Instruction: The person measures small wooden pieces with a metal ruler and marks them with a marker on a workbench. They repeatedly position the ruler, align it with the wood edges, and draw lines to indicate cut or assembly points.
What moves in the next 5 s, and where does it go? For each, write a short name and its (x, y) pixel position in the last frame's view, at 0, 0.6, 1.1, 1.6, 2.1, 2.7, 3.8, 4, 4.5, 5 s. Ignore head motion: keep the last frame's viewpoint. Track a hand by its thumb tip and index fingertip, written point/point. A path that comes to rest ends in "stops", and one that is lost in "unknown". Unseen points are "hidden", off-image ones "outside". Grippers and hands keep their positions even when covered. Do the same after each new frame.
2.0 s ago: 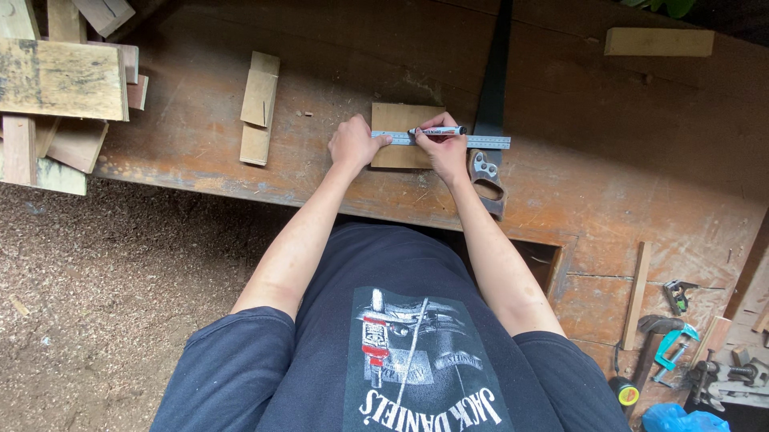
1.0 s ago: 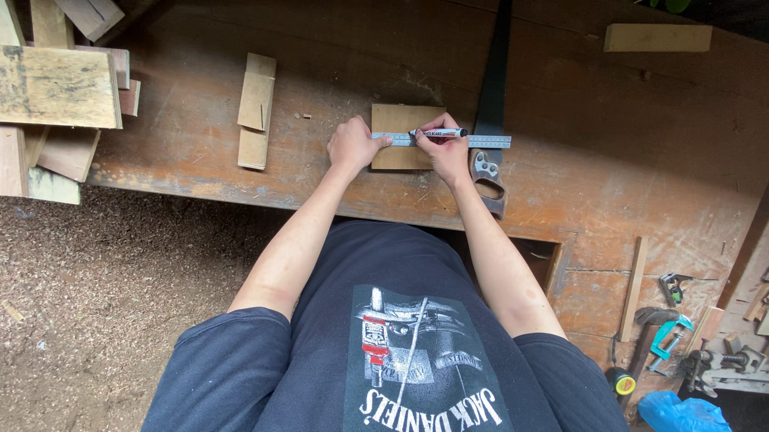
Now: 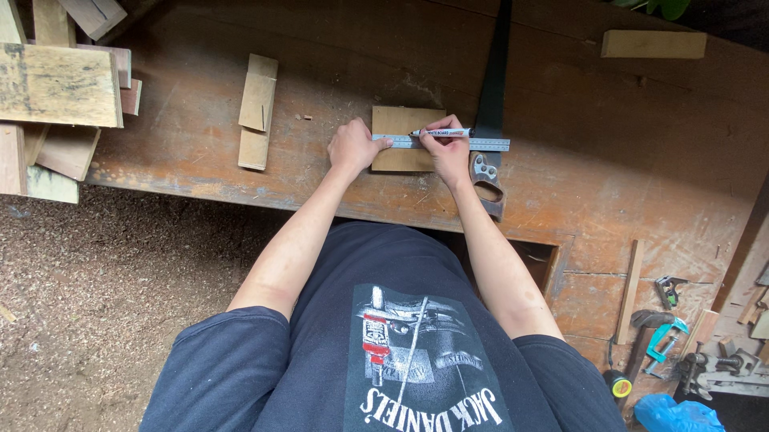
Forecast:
metal ruler: (440, 143) (440, 144) (441, 142) (442, 142) (416, 124) (357, 101) (404, 109) stops
white marker pen: (440, 133) (482, 147) (479, 140) (480, 142) (447, 118) (466, 143) (452, 134) (458, 136) (467, 151) (458, 144)
left hand: (391, 144)/(367, 141) (391, 145)/(367, 142) (392, 143)/(366, 141) (388, 146)/(365, 129) (383, 150)/(382, 146) (365, 143)/(359, 143) (407, 147)/(391, 147) (407, 152)/(388, 146) (396, 172)/(381, 93) (390, 171)/(395, 94)
right hand: (423, 133)/(431, 130) (466, 140)/(473, 137) (464, 134)/(469, 130) (465, 136)/(469, 131) (425, 122)/(432, 114) (450, 139)/(457, 134) (432, 135)/(442, 128) (438, 135)/(448, 129) (447, 150)/(457, 145) (439, 144)/(448, 136)

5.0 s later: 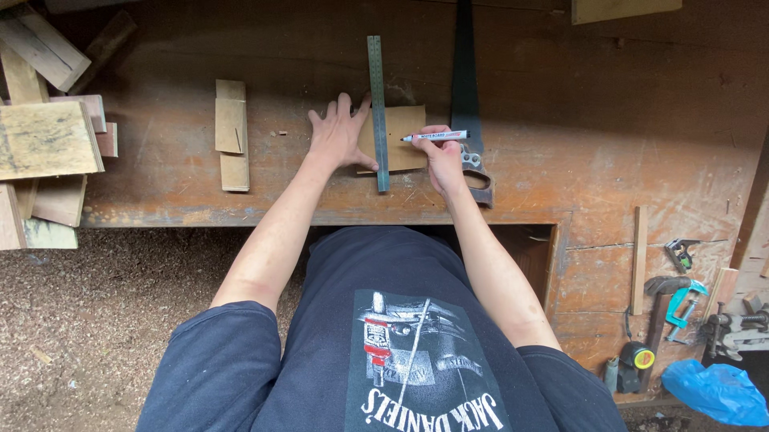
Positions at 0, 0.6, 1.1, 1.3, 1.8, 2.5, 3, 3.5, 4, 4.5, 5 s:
white marker pen: (435, 137) (434, 134) (432, 134) (431, 134) (432, 135) (432, 133) (419, 113) (414, 111) (413, 112) stops
left hand: (372, 173)/(366, 97) (378, 176)/(389, 107) (383, 178)/(387, 105) stops
right hand: (416, 140)/(424, 130) (415, 140)/(421, 129) (412, 140)/(419, 130) (412, 140)/(419, 130) (412, 140)/(419, 130) (411, 139)/(418, 130) (401, 112)/(406, 106) (394, 111)/(397, 104) stops

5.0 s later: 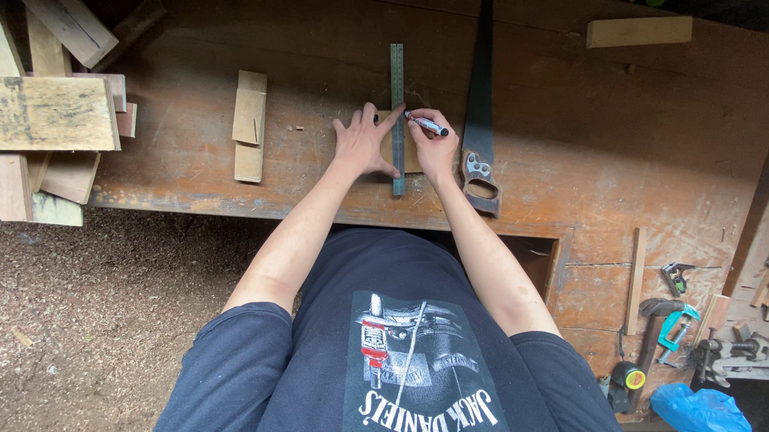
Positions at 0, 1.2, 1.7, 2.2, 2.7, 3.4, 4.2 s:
white marker pen: (427, 124) (428, 129) (428, 132) (428, 136) (428, 147) (428, 170) (437, 182)
right hand: (411, 122)/(413, 113) (413, 128)/(415, 118) (413, 130)/(415, 120) (414, 135)/(416, 125) (415, 146)/(416, 136) (415, 169)/(417, 159) (421, 178)/(426, 176)

